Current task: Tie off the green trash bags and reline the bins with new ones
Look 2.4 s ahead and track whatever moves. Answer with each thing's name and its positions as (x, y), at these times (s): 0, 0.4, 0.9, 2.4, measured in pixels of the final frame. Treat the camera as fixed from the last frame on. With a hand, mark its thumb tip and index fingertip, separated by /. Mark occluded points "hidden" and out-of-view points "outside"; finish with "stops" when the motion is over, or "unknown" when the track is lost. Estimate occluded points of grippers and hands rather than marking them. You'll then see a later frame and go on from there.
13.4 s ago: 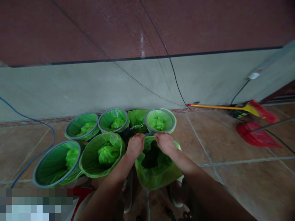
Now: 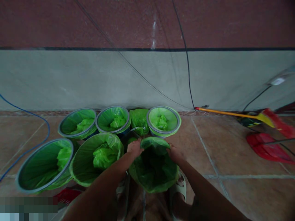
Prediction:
left hand: (143, 150)/(141, 142) (144, 140)/(142, 137) (142, 145)/(144, 144) (141, 135)/(142, 140)
right hand: (166, 149)/(165, 145) (159, 140)/(159, 137) (162, 145)/(160, 146) (155, 135)/(154, 136)

